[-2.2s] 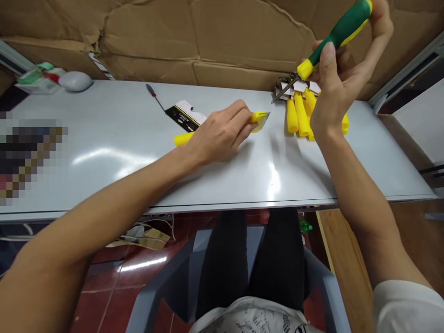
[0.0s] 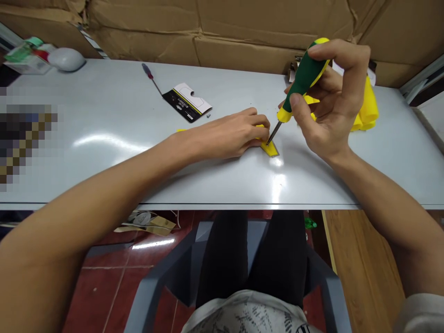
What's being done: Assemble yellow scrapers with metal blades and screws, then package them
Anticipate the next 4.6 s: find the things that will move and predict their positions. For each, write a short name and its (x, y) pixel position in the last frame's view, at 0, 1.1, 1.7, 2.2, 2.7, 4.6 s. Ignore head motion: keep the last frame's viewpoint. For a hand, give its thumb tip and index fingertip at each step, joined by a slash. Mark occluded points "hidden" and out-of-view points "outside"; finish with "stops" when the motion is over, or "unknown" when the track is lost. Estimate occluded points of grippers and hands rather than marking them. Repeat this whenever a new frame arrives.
green and yellow screwdriver: (298, 89) (285, 101) (286, 95) (298, 90) (306, 87) (303, 93)
left hand: (259, 141)/(266, 147) (261, 134)/(255, 137) (262, 138)/(256, 139) (260, 134)/(257, 139) (262, 137)/(255, 142) (263, 136)/(261, 146)
right hand: (287, 99)/(298, 57) (281, 129)/(307, 49) (285, 120)/(287, 43) unknown

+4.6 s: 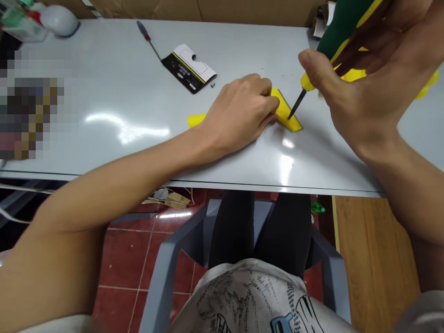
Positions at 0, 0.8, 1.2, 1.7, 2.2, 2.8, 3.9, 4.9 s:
yellow scraper with metal blade: (246, 116) (247, 91) (249, 90) (248, 89) (249, 88) (252, 86) (251, 85) (255, 83)
green and yellow screwdriver: (332, 48) (324, 35) (319, 41) (321, 39) (325, 38) (337, 36) (331, 39) (329, 32)
small metal screw: (289, 119) (274, 121) (272, 121) (273, 121) (274, 121) (278, 121) stops
left hand: (274, 110)/(271, 123) (272, 100)/(280, 107) (274, 101)/(280, 107) (273, 103)/(280, 109) (274, 104)/(284, 102) (266, 104)/(286, 102) (268, 103)/(285, 104) (270, 104)/(285, 103)
right hand: (305, 69)/outside (340, 81)/outside (331, 80)/outside (326, 86)/outside (332, 83)/outside (342, 70)/outside outside outside

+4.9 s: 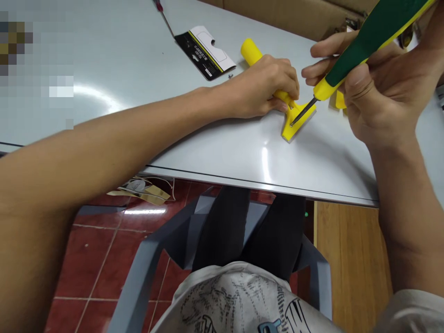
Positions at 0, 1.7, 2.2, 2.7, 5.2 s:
yellow scraper with metal blade: (274, 85) hidden (269, 92) (276, 84) (256, 92)
green and yellow screwdriver: (357, 54) hidden (371, 52) (385, 48) hidden
small metal screw: (291, 125) hidden (305, 116) (274, 117) hidden

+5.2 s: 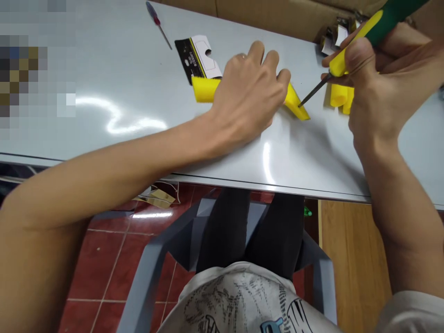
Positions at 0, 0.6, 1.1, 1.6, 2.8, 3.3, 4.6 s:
yellow scraper with metal blade: (250, 94) (259, 90) (272, 91) (271, 96) outside (191, 5) (251, 76)
green and yellow screwdriver: hidden (369, 27) (341, 52) hidden (335, 84) (321, 110) (321, 110)
small metal screw: hidden hidden (278, 125) hidden (257, 100) hidden hidden
left hand: (267, 96)/(273, 90) (275, 109)/(276, 102) (276, 106)/(288, 106) (275, 103)/(281, 114) outside outside (286, 85)/(291, 66)

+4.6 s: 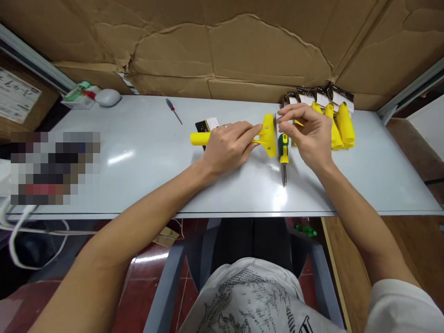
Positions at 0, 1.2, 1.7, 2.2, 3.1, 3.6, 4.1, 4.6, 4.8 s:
yellow scraper with metal blade: (234, 138) (239, 152) (238, 152) (239, 150) (211, 116) (220, 125) stops
left hand: (258, 141)/(261, 127) (277, 144)/(256, 141) (275, 142)/(260, 143) (263, 144)/(261, 146) (234, 121)/(238, 119) (249, 137)/(248, 138) (251, 137)/(250, 143) (251, 140)/(252, 145) (254, 144)/(249, 149)
right hand: (279, 122)/(278, 122) (257, 137)/(260, 140) (254, 141)/(264, 132) (255, 140)/(265, 130) (265, 149)/(258, 156) (268, 134)/(267, 138) (263, 142)/(259, 146) (261, 143)/(258, 145) (260, 145)/(260, 144)

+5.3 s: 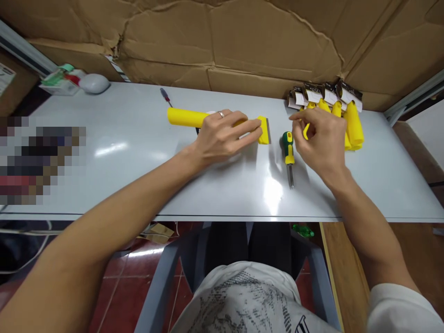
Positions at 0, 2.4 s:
yellow scraper with metal blade: (220, 124) (241, 164)
left hand: (253, 135)/(256, 139) (269, 155)/(260, 154)

